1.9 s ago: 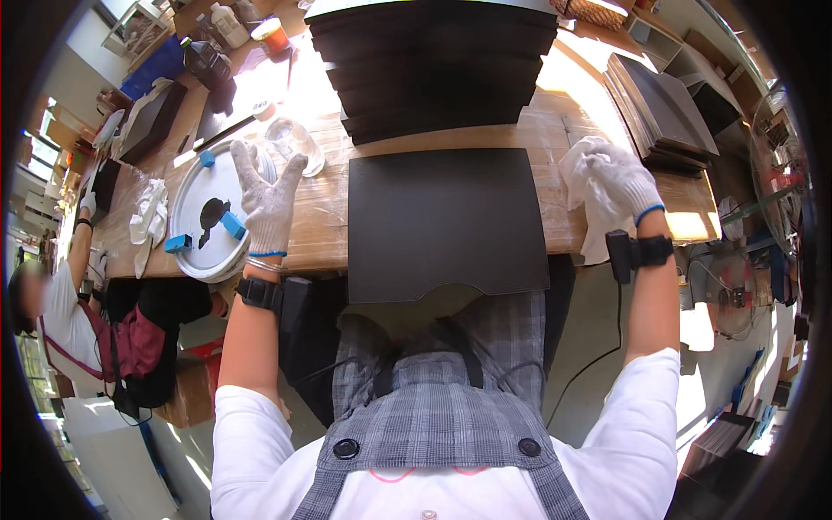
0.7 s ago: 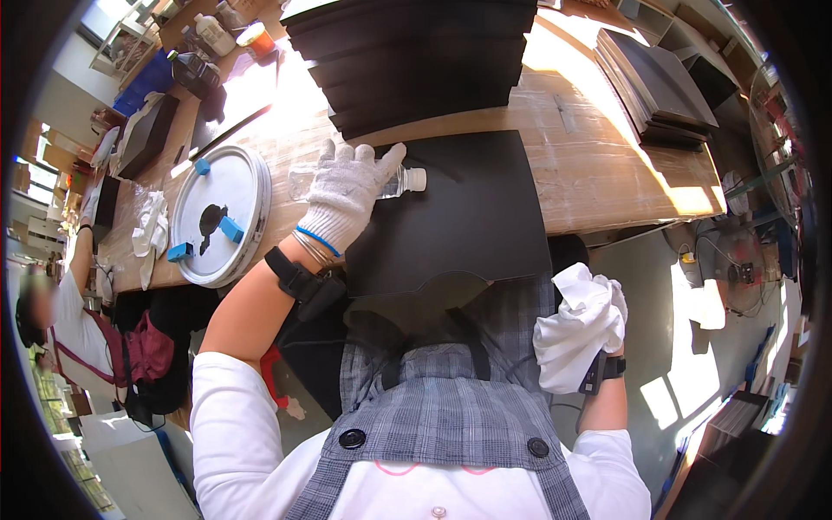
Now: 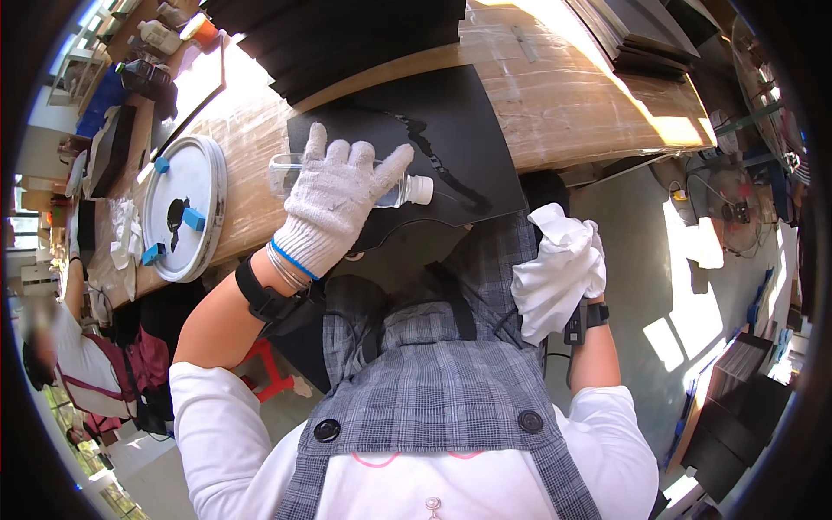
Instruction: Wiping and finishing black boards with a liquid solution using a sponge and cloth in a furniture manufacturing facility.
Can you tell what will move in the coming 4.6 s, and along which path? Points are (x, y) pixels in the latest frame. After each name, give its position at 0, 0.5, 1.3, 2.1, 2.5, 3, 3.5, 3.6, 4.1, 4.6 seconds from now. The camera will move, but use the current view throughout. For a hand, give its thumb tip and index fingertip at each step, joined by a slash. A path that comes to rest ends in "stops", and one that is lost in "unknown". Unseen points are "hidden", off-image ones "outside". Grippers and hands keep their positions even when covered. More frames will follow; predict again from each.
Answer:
clear plastic bottle with white cap: (348, 182) (336, 149) (228, 105) stops
white wiping cloth: (555, 273) (553, 267) (547, 209) (455, 188) (462, 198) (368, 138) (355, 124) (359, 126) (346, 123) (392, 105)
left hand: (361, 183)/(405, 147) (345, 154)/(365, 107) (251, 111)/(215, 120) (317, 148)/(318, 130) (316, 144)/(317, 127) (306, 155)/(302, 139) (308, 160)/(304, 150) (311, 163)/(306, 153) (310, 164)/(309, 156) (305, 164)/(305, 148)
right hand: (591, 225)/(581, 228) (587, 218)/(559, 217) (566, 171)/(559, 151) (456, 222)/(458, 209) (496, 209)/(483, 199) (344, 134)/(362, 110) (329, 114)/(339, 92) (335, 110)/(349, 87) (324, 110)/(333, 92) (372, 98)/(385, 79)

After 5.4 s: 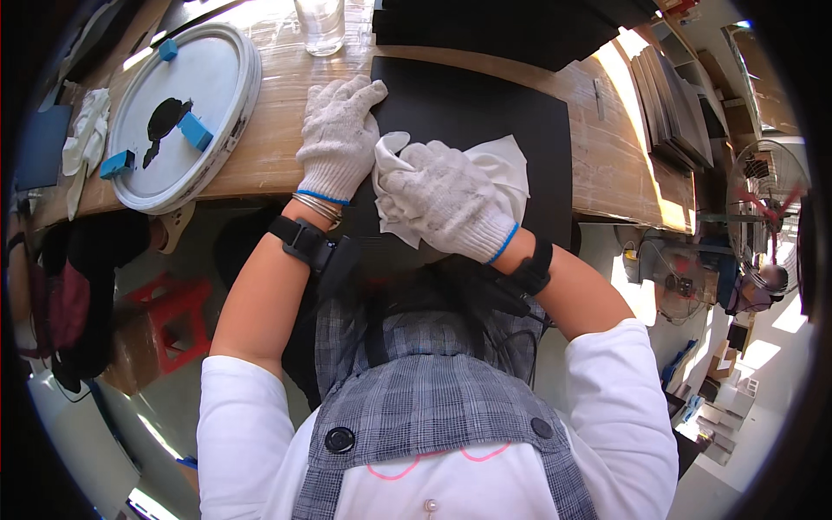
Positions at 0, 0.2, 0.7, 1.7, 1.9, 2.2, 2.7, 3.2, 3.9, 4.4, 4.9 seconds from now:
white wiping cloth: (468, 175) (546, 166) (506, 197) (469, 198) (554, 156) (495, 146) (597, 155) (549, 134) (537, 124) (451, 117) (460, 116)
left hand: (358, 110)/(377, 88) (362, 106)/(381, 87) (350, 105)/(369, 85) (350, 108)/(368, 89) (350, 111)/(371, 90) (350, 115)/(369, 93) (353, 113)/(372, 91) (356, 117)/(377, 94) (356, 116)/(376, 93) (352, 113)/(362, 102) (334, 199)/(363, 195)
right hand: (412, 184)/(414, 170) (527, 161)/(537, 146) (500, 226)/(507, 212) (468, 217)/(473, 200) (547, 110)/(549, 104) (502, 160)/(502, 140) (598, 129)/(587, 115) (540, 87)/(525, 73) (520, 80)/(509, 67) (388, 97)/(391, 86) (400, 92)/(417, 74)

